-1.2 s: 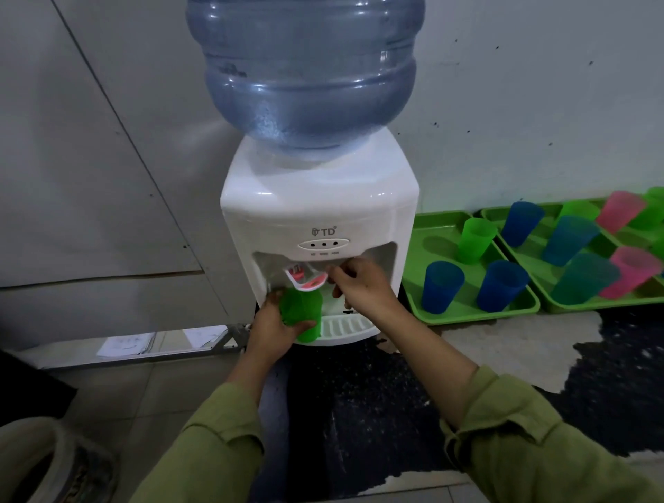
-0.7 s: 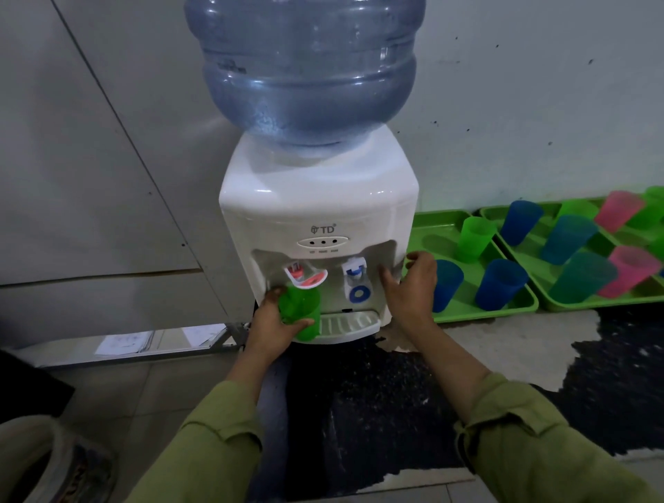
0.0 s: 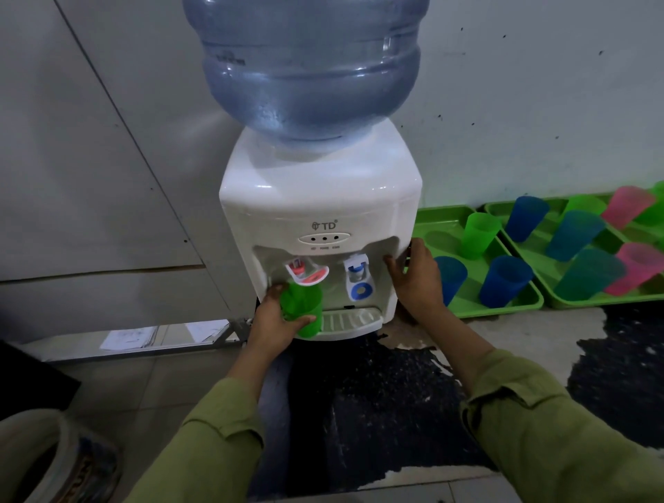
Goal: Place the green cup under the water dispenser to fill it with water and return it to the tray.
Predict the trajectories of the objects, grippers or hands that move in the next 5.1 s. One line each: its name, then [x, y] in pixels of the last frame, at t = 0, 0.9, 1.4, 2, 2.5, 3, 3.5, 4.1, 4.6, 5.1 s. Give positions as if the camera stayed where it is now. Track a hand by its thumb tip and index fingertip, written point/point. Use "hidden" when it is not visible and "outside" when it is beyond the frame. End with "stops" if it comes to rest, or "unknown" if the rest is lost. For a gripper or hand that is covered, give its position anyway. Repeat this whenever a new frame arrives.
green plastic cup: [303, 308] [303, 308] [302, 310] [300, 314] [304, 332] [376, 339] [464, 278] [459, 209] [428, 230] [433, 234]
red and white dispenser tap lever: [309, 274] [309, 274] [308, 287] [303, 293] stops
left hand: [314, 319]/[291, 289] [314, 320]/[291, 289] [319, 319]/[292, 292] [311, 320]/[292, 294] [320, 344]/[289, 313] [392, 360]/[366, 311] [431, 308]/[420, 282] [426, 273]/[414, 266] [418, 268]/[408, 265] [421, 269]/[410, 267]
right hand: [386, 256]/[403, 258] [376, 264]/[398, 259] [322, 280]/[323, 288] [324, 290]/[327, 294] [347, 343]/[347, 322] [377, 365]/[384, 318] [460, 301]/[472, 260] [454, 226]/[469, 200] [427, 242]/[436, 217] [433, 246]/[442, 220]

